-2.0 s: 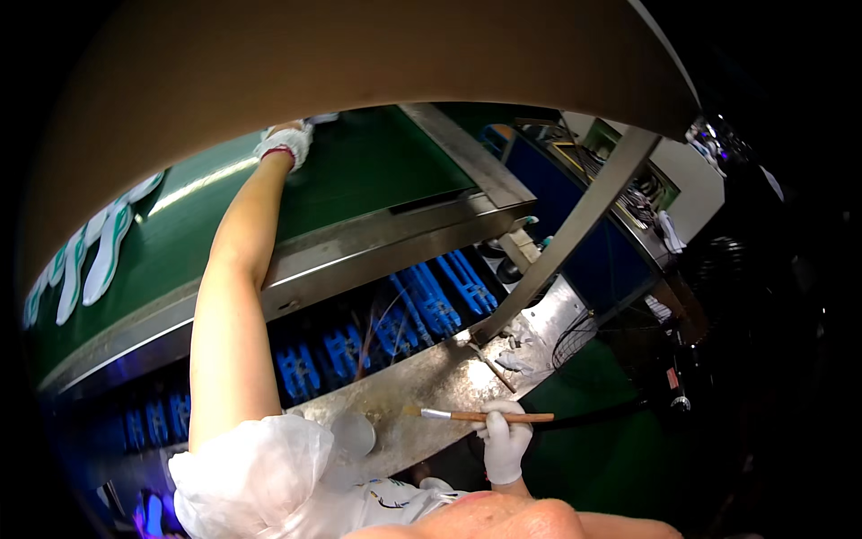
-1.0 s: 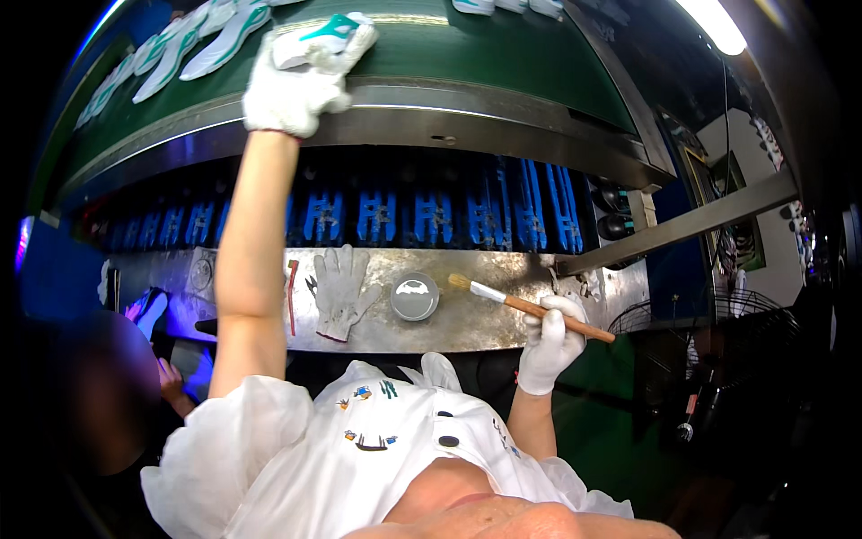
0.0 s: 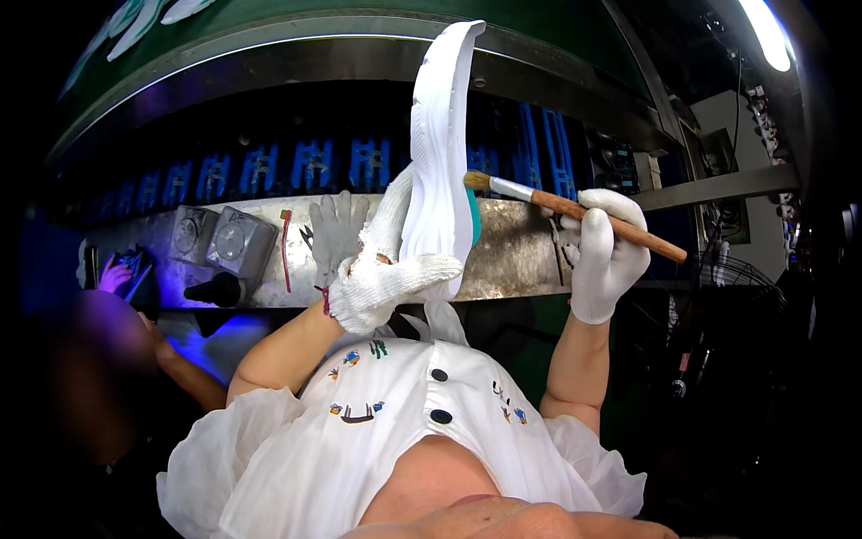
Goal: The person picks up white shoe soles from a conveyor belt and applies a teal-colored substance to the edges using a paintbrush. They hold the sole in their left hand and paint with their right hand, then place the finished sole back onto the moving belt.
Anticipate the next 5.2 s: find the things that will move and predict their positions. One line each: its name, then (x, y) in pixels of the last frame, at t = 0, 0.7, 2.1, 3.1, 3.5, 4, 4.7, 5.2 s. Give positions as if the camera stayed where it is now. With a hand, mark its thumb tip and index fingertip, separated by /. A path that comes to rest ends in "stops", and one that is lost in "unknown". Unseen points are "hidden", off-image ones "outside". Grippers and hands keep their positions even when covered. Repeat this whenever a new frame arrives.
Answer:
wooden-handled paintbrush: (576, 212) (559, 251) (571, 258) (538, 283) (537, 296) (573, 282) (598, 235) (572, 206)
white and teal shoe sole: (443, 162) (415, 150) outside hidden hidden hidden hidden hidden
white and teal shoe sole: hidden hidden hidden hidden hidden outside (433, 153) (430, 193)
left hand: (451, 268)/(424, 171) (436, 218)/(413, 156) outside outside outside outside (432, 190)/(455, 173) (442, 259)/(441, 207)
right hand: (585, 211)/(584, 196) (546, 243)/(553, 232) (587, 261)/(583, 251) (551, 284)/(549, 277) (552, 299)/(550, 290) (583, 285)/(582, 275) (623, 249)/(616, 232) (593, 210)/(585, 189)

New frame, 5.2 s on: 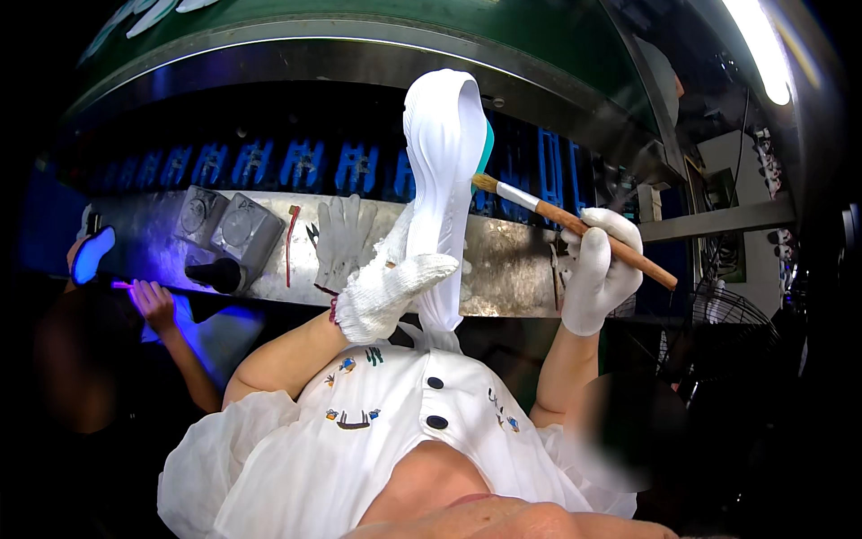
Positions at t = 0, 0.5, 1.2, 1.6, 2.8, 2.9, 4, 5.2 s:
wooden-handled paintbrush: (576, 225) (602, 175) (573, 209) (584, 207) (551, 159) (555, 165) (565, 57) (563, 52)
white and teal shoe sole: (444, 199) (447, 214) (433, 206) (424, 207) outside outside hidden hidden
left hand: (448, 264)/(451, 217) (445, 291)/(446, 236) (418, 244)/(448, 226) (401, 235)/(449, 237) (212, 25)/outside (216, 21)/outside outside outside
right hand: (596, 229)/(590, 210) (622, 172)/(614, 161) (578, 204)/(578, 192) (608, 206)/(603, 190) (537, 208)/(550, 172) (536, 209)/(551, 177) (544, 68)/(559, 56) (536, 59)/(551, 45)

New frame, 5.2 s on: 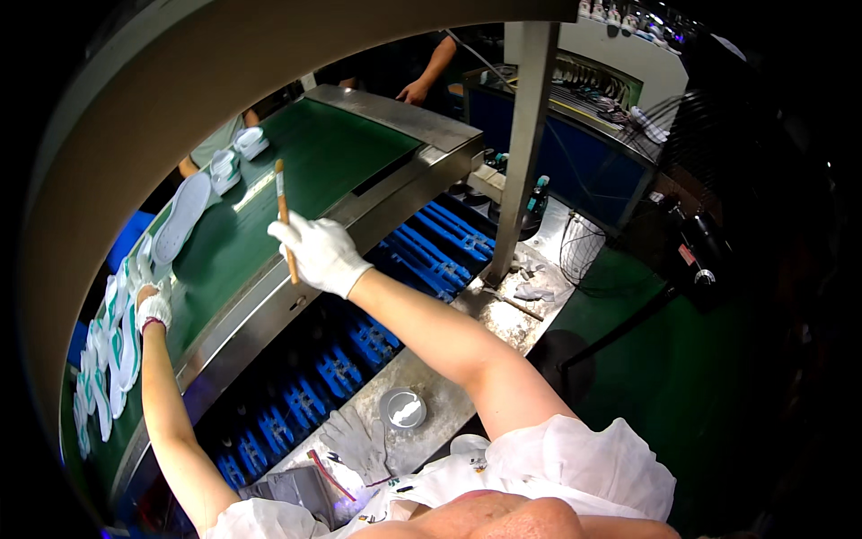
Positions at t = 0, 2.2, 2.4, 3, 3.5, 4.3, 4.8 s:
wooden-handled paintbrush: (285, 222) (421, 395) (426, 391) (424, 413) (409, 429) (417, 404) (374, 378)
white and teal shoe sole: (182, 217) hidden hidden (164, 333) (163, 321) (204, 392) (278, 417)
right hand: (282, 250)/(275, 232) (424, 394)/(418, 391) (424, 396)/(417, 391) (419, 415)/(414, 408) (403, 430)/(403, 425) (410, 408)/(407, 403) (376, 369)/(371, 358)

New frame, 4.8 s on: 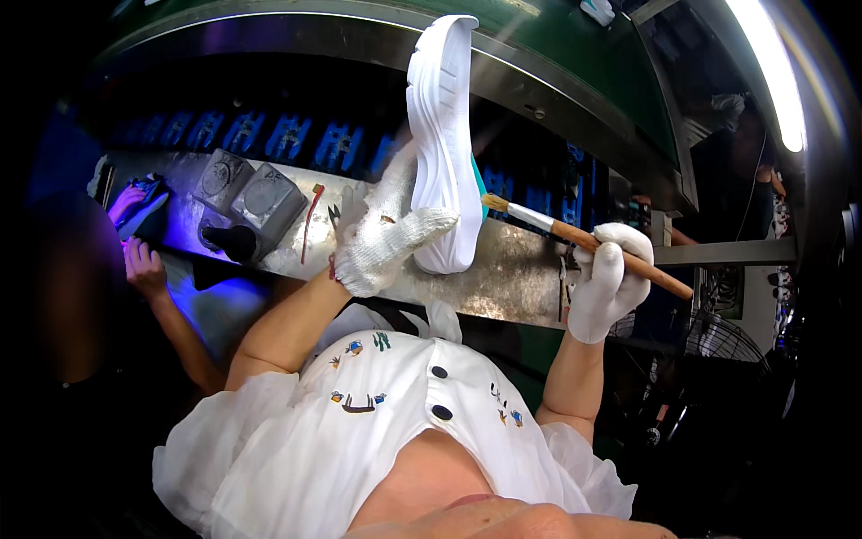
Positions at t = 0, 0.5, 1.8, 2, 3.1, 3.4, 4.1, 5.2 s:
wooden-handled paintbrush: (587, 241) (575, 220) (608, 253) (598, 254) (546, 287) (546, 296) (565, 280) (592, 224)
white and teal shoe sole: (446, 146) (444, 175) (365, 115) (359, 94) hidden hidden hidden hidden
white and teal shoe sole: outside outside outside outside outside outside outside (463, 166)
left hand: (453, 217)/(431, 144) (447, 265)/(436, 172) (290, 126)/(403, 120) (288, 106)/(396, 95) outside outside outside (461, 254)/(456, 173)
right hand: (606, 243)/(605, 231) (582, 213)/(583, 202) (631, 264)/(626, 248) (622, 267)/(616, 255) (555, 288)/(552, 285) (552, 295)/(551, 289) (562, 273)/(563, 265) (594, 220)/(602, 210)

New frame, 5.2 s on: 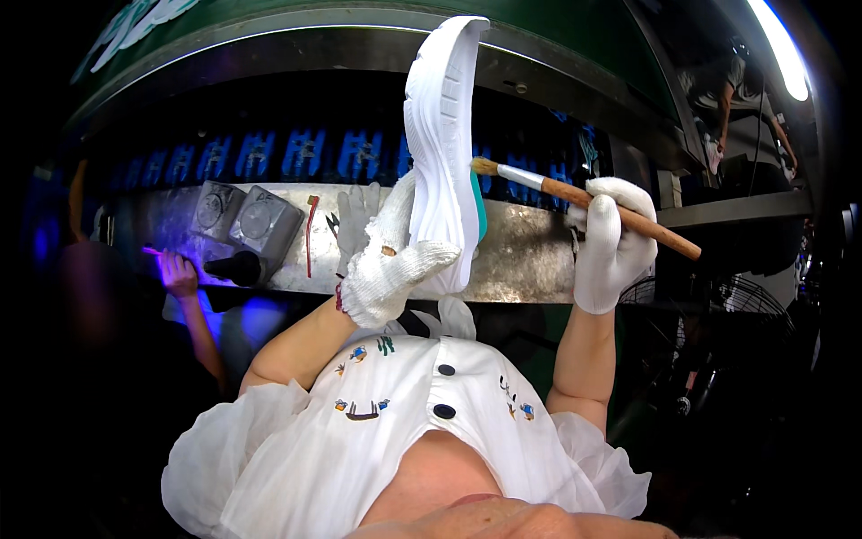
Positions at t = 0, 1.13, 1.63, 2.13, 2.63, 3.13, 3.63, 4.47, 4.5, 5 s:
wooden-handled paintbrush: (589, 201) (606, 265) (596, 256) (578, 252) (559, 242) (561, 249) (570, 292) (553, 288) (552, 287) (555, 270)
white and teal shoe sole: (446, 156) (325, 124) (240, 52) outside outside outside hidden hidden hidden hidden
left hand: (449, 256)/(437, 167) (262, 152)/(383, 122) (198, 88)/(326, 45) outside/(208, 16) outside outside outside outside outside (448, 8)/outside
right hand: (591, 195)/(597, 183) (620, 276)/(627, 257) (617, 265)/(610, 249) (595, 257)/(591, 241) (574, 244)/(571, 232) (574, 251)/(571, 244) (576, 292)/(574, 289) (556, 287)/(556, 286) (555, 286)/(555, 286) (555, 267)/(558, 263)

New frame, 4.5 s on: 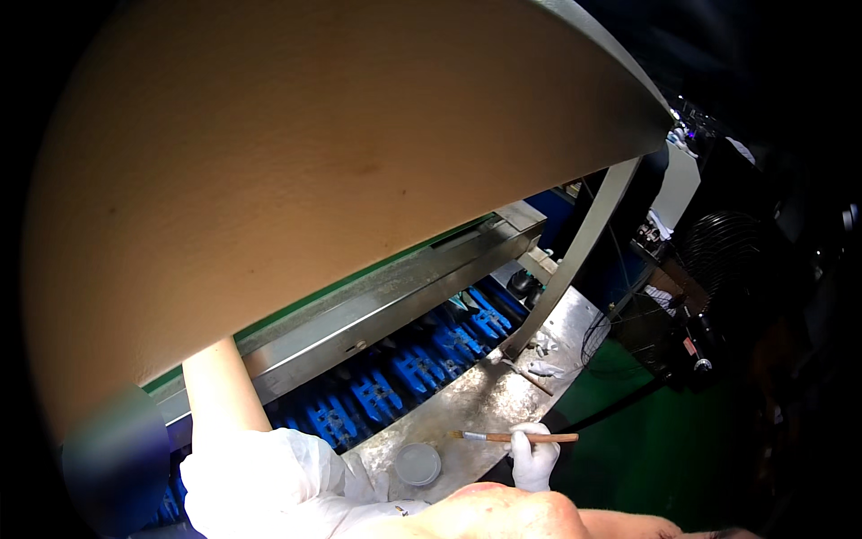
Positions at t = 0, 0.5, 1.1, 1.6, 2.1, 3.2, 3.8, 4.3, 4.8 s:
wooden-handled paintbrush: (513, 437) (503, 429) (493, 416) (492, 410) (488, 406) (459, 442) (492, 402) (370, 477) (463, 369)
white and teal shoe sole: hidden (237, 266) (199, 353) (204, 360) (308, 493) (303, 518) (237, 534) outside hidden
white and teal shoe sole: hidden (306, 246) (294, 270) stops
left hand: (255, 279)/(243, 258) (270, 300)/(273, 273) (200, 379)/(177, 369) (182, 346)/(211, 313) (337, 475)/(298, 421) (326, 493)/(310, 443) (238, 492)/(268, 457) (271, 454)/(307, 422) (127, 305)/(135, 294)
right hand: (515, 434)/(515, 433) (500, 427)/(500, 422) (494, 412)/(490, 407) (499, 404)/(493, 398) (505, 398)/(495, 383) (443, 442)/(442, 436) (510, 391)/(499, 383) (391, 506)/(387, 497) (478, 391)/(471, 360)

